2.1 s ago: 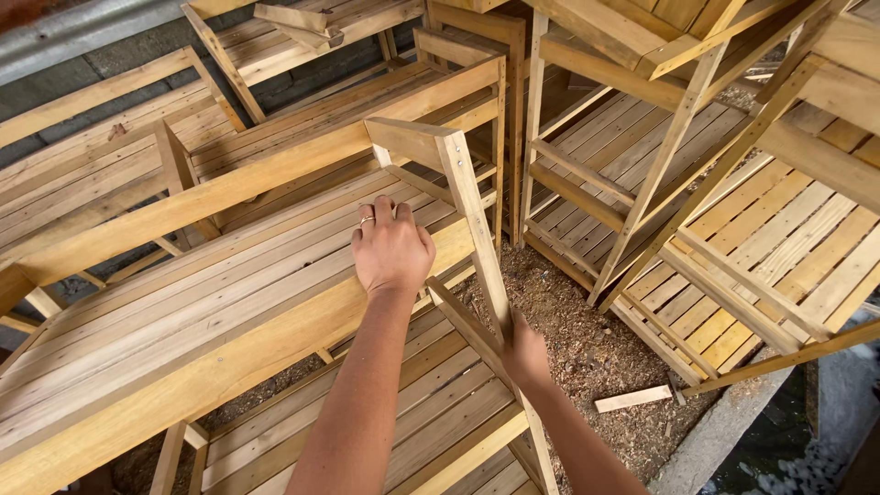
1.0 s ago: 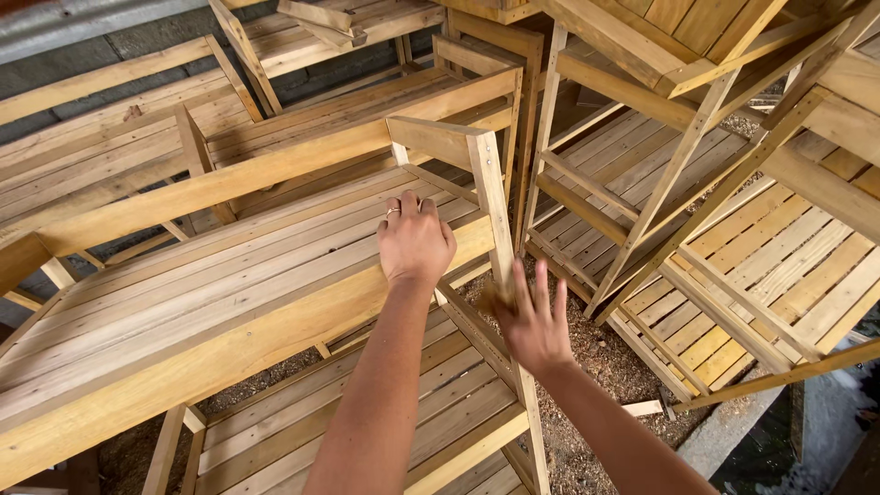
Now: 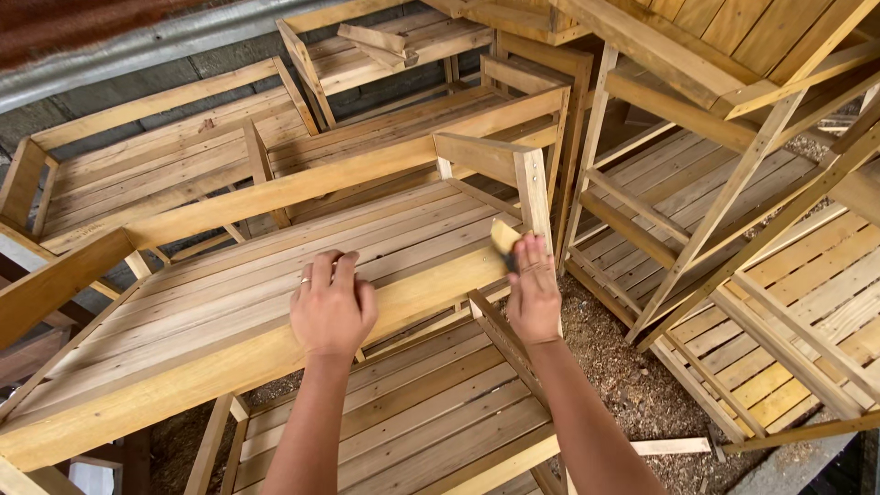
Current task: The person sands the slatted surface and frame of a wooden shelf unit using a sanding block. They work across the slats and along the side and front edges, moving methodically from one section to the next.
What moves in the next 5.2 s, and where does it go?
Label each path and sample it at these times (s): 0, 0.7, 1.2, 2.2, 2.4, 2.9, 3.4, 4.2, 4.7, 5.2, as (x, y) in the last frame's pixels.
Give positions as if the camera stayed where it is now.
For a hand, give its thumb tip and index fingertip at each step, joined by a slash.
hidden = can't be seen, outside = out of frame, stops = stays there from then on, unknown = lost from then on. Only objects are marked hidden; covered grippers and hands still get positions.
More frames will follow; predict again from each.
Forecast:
yellow and black sanding pad: (507, 245) (390, 301) (424, 249) (471, 247) (501, 235) (503, 257) (491, 271) (486, 285) (500, 257) (482, 278)
left hand: (351, 280)/(353, 259) (345, 291)/(352, 267) (424, 242)/(420, 233) (474, 256)/(470, 248) (502, 253)/(485, 268) (482, 284)/(516, 248) (479, 296)/(503, 260) (466, 308)/(499, 276) (486, 286)/(517, 254) (474, 301)/(497, 266)
right hand: (501, 282)/(493, 250) (426, 308)/(406, 285) (458, 256)/(452, 254) (531, 233)/(526, 236) (535, 233)/(527, 236) (543, 232)/(530, 245) (536, 250)/(527, 240) stops

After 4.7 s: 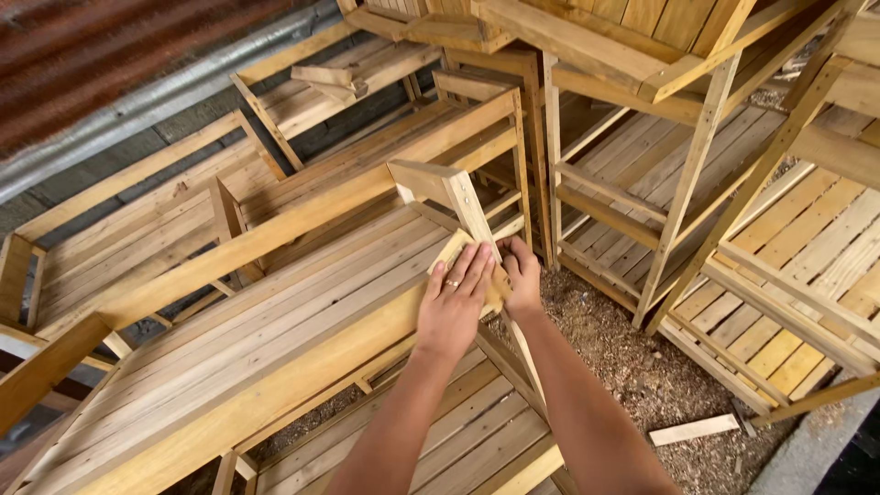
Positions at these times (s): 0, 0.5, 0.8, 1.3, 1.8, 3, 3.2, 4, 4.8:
yellow and black sanding pad: (467, 269) (453, 294) (405, 315) (315, 365) (299, 357) (406, 289) (345, 339) (300, 373) (238, 414)
left hand: (458, 301)/(484, 263) (449, 318)/(465, 279) (394, 343)/(419, 306) (336, 377)/(320, 335) (298, 384)/(296, 337) (411, 318)/(408, 276) (340, 368)/(356, 315) (306, 398)/(307, 347) (250, 429)/(239, 382)
right hand: (510, 257)/(497, 250) (508, 258)/(492, 250) (511, 260)/(493, 252) (518, 248)/(507, 237) (417, 238)/(406, 241) (437, 232)/(431, 235) stops

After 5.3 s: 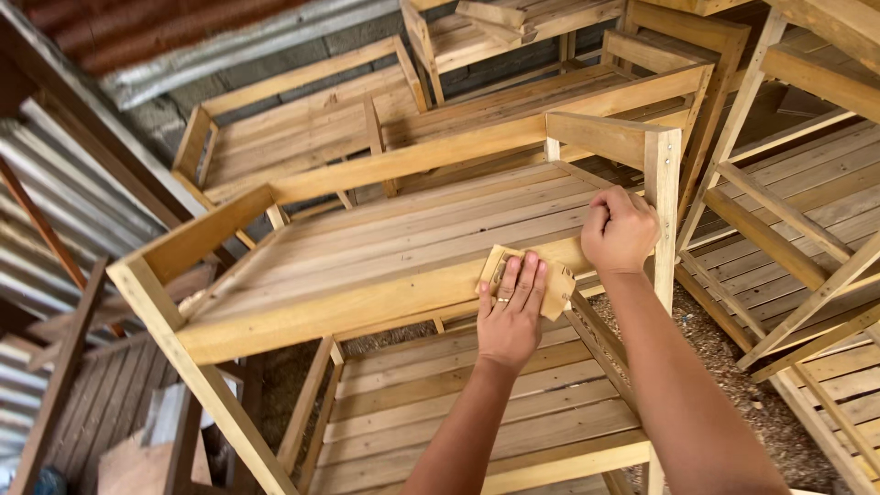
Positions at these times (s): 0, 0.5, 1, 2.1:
yellow and black sanding pad: (528, 281) (330, 323) (454, 281) (390, 145)
left hand: (527, 308)/(539, 267) (350, 332)/(335, 296) (440, 304)/(464, 264) (356, 262)/(357, 247)
right hand: (606, 203)/(595, 208) (604, 201)/(593, 206) (571, 246)/(563, 243) (399, 142)/(400, 127)

